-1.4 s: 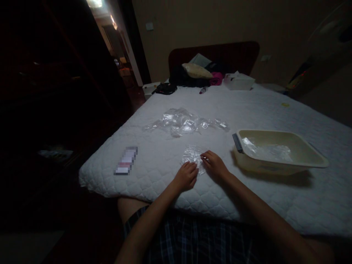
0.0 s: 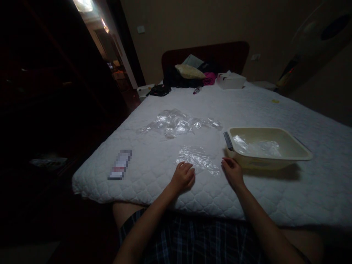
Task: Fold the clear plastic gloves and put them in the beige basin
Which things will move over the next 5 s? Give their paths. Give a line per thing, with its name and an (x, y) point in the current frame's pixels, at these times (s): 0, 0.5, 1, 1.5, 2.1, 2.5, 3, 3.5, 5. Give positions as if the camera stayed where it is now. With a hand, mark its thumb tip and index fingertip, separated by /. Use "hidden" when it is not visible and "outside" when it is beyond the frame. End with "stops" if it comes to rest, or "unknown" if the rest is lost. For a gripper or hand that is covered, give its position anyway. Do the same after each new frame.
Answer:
clear plastic glove: (198, 160) (195, 161) (193, 159) (193, 158) (193, 158) (190, 159) (192, 160) (191, 164) (192, 167)
left hand: (194, 176)/(197, 171) (218, 177)/(218, 178) (201, 163)/(202, 164) (195, 163)/(194, 162) (193, 160)/(194, 159) (171, 160)/(173, 156) (177, 166)/(177, 167) (175, 159)/(174, 163) (179, 158)/(179, 157)
right hand: (222, 161)/(223, 159) (221, 162)/(220, 161) (218, 164)/(216, 161) (207, 169)/(203, 165) (207, 169)/(204, 167) (208, 166)/(205, 162) (199, 174)/(195, 173) (206, 166)/(204, 163) (207, 156)/(206, 156)

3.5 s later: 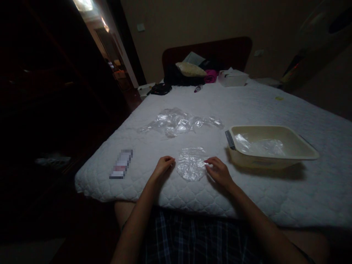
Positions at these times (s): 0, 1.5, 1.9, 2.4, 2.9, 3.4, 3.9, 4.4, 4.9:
left hand: (176, 159)/(175, 162) (180, 158)/(180, 157) (181, 159)/(180, 156) (175, 157)/(174, 156) (178, 167)/(177, 166) (180, 165)/(179, 164) stops
right hand: (207, 165)/(205, 162) (208, 156)/(207, 155) (206, 156)/(206, 155) (211, 154)/(211, 154) (209, 162)/(211, 166) (209, 164)/(210, 164) (207, 163)/(209, 163) stops

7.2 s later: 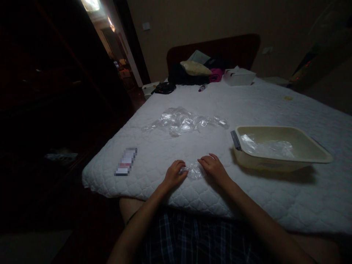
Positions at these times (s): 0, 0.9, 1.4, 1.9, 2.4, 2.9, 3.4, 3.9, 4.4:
left hand: (186, 172)/(187, 167) (186, 178)/(189, 173) (186, 178)/(189, 174) (189, 179)/(195, 172) (192, 188)/(196, 174) (192, 189)/(195, 174) (189, 190)/(192, 175) (193, 187)/(191, 171) (185, 174)/(191, 170)
right hand: (204, 164)/(198, 162) (204, 176)/(202, 177) (207, 179)/(201, 175) (199, 174)/(195, 166) (201, 182)/(198, 167) (207, 169)/(204, 163) (209, 165)/(207, 162) (201, 177)/(196, 173) (204, 176)/(200, 175)

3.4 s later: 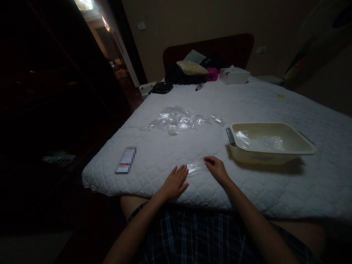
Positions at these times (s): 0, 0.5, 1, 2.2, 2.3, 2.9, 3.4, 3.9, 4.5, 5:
clear plastic glove: (196, 168) (193, 160) (193, 166) (192, 160) (192, 159) (190, 158) (191, 159) (190, 159) (193, 161) (198, 161)
left hand: (188, 185)/(190, 171) (191, 182)/(189, 167) (183, 171)/(189, 166) (188, 162)/(188, 166) (189, 162)/(187, 166) (187, 160)/(186, 166) (187, 168)/(191, 160) (187, 167)/(189, 160) (189, 164)/(190, 164) (194, 157)/(192, 159)
right hand: (206, 161)/(204, 159) (199, 173)/(193, 169) (201, 171)/(197, 171) (199, 164)/(200, 163) (199, 164)/(199, 164) (194, 169)/(190, 159) (194, 170)/(190, 159) (196, 167)/(192, 159) (198, 160)/(197, 157) (205, 156)/(201, 155)

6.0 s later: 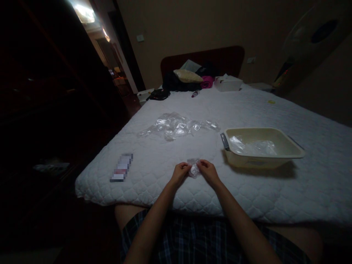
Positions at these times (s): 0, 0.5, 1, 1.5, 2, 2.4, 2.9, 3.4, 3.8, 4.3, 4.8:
clear plastic glove: (194, 168) (200, 166) (262, 137) (259, 145) (252, 149) stops
clear plastic glove: hidden hidden hidden hidden hidden hidden hidden hidden (181, 130) (182, 140) (187, 152)
clear plastic glove: hidden hidden hidden hidden hidden hidden hidden hidden (177, 127) (176, 135) (178, 142)
left hand: (192, 166)/(190, 167) (189, 163)/(191, 167) (190, 164)/(191, 168) (190, 164)/(191, 168) (190, 164)/(191, 169) (190, 164)/(191, 169) (190, 164)/(191, 169) (174, 153)/(175, 157) (172, 152)/(173, 155) (172, 152)/(173, 155) (173, 157)/(175, 157)
right hand: (198, 163)/(197, 162) (202, 161)/(203, 160) (262, 136)/(265, 134) (266, 146)/(266, 144) (262, 155)/(255, 150) (255, 146)/(256, 145) (196, 147)/(193, 143) (190, 150)/(190, 149) (184, 137)/(182, 132) (184, 144)/(183, 144) (187, 155)/(186, 152)

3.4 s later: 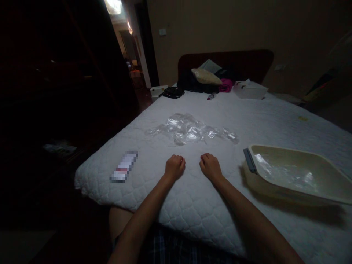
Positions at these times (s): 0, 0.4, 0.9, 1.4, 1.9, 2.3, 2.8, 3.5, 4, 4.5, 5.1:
clear plastic glove: hidden (193, 134) (193, 146) (198, 162) (208, 179) (203, 180) (189, 177) (196, 185) (200, 178) (196, 178) (193, 173)
clear plastic glove: hidden (190, 131) (188, 140) (192, 150) stops
left hand: (184, 161)/(184, 164) (181, 159)/(181, 162) (181, 158)/(181, 161) (182, 165)/(184, 165) (195, 173)/(199, 170) (200, 183)/(199, 177) (189, 168)/(191, 170) (194, 173)/(197, 176) (191, 169)/(194, 170) (185, 166)/(191, 169) (185, 167)/(190, 165)
right hand: (202, 160)/(201, 158) (196, 143)/(194, 137) (195, 151)/(194, 151) (198, 166)/(197, 162) (212, 173)/(210, 172) (209, 172)/(206, 171) (213, 172)/(211, 171) (197, 182)/(197, 178) (207, 175)/(206, 172) (205, 175)/(205, 171) (207, 177)/(211, 172)

